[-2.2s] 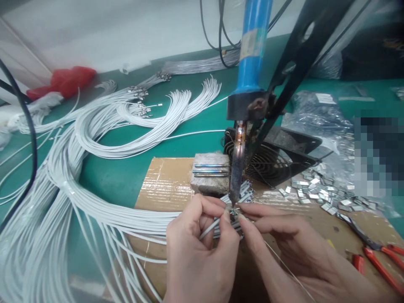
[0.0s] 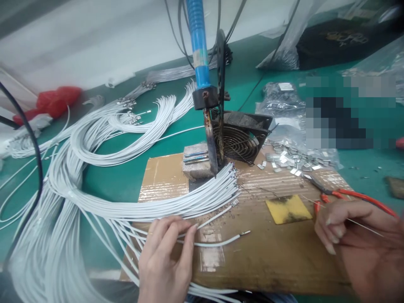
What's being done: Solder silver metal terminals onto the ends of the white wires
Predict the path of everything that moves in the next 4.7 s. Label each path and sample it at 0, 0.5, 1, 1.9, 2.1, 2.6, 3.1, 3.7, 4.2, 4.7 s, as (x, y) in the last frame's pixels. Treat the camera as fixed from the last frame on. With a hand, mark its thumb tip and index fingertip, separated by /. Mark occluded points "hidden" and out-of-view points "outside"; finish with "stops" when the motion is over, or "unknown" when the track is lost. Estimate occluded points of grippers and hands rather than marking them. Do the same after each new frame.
white wire with stripped end: hidden hidden hidden (255, 261) (229, 240) (226, 243) (229, 255) (228, 250) (228, 258) (228, 252)
thin solder wire: (365, 227) (366, 215) (367, 203) (317, 231) (303, 238) (285, 256) (291, 250) (284, 257) (282, 254) (299, 265)
small silver terminal: hidden hidden (294, 172) (264, 209) (254, 221) (233, 237) (235, 241) (237, 245) (245, 253) (242, 247)
left hand: (189, 228)/(195, 231) (163, 251)/(159, 246) (171, 226)/(179, 225) (252, 249)/(253, 268) (233, 226)/(233, 249) (234, 233)/(224, 256) (255, 251)/(232, 268) (245, 249)/(228, 273) (259, 257)/(229, 269) (237, 249)/(234, 270)

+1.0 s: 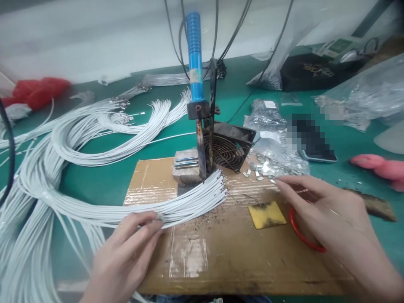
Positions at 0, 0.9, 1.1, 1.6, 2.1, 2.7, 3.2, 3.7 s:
white wire with stripped end: hidden (236, 263) (213, 244) (210, 246) (212, 258) (211, 252) (211, 261) (211, 256)
thin solder wire: (328, 210) (289, 234) (278, 241) (261, 257) (267, 252) (260, 258) (258, 255) (273, 266)
small silver terminal: (274, 181) (246, 214) (237, 225) (217, 241) (218, 244) (220, 248) (226, 255) (225, 251)
left hand: (156, 231)/(166, 230) (234, 253)/(233, 271) (217, 230)/(217, 253) (218, 236)/(207, 260) (235, 252)/(214, 272) (226, 250)/(210, 276) (238, 258)/(211, 273) (220, 252)/(216, 273)

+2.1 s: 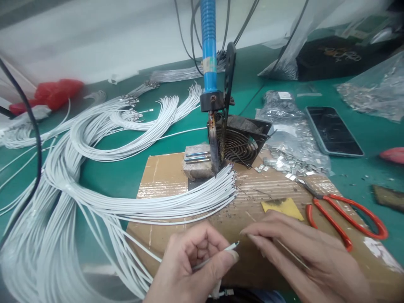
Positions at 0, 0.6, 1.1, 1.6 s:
thin solder wire: (284, 247) (277, 253) (276, 250) (291, 262)
small silver terminal: (232, 237) (234, 241) (241, 248) (238, 244)
left hand: (252, 245)/(228, 264) (242, 243)/(224, 267) (255, 251)/(225, 264) (233, 245)/(229, 265)
right hand: (254, 240)/(245, 241) (230, 239)/(225, 242) (239, 245)/(232, 256) (234, 254)/(235, 264)

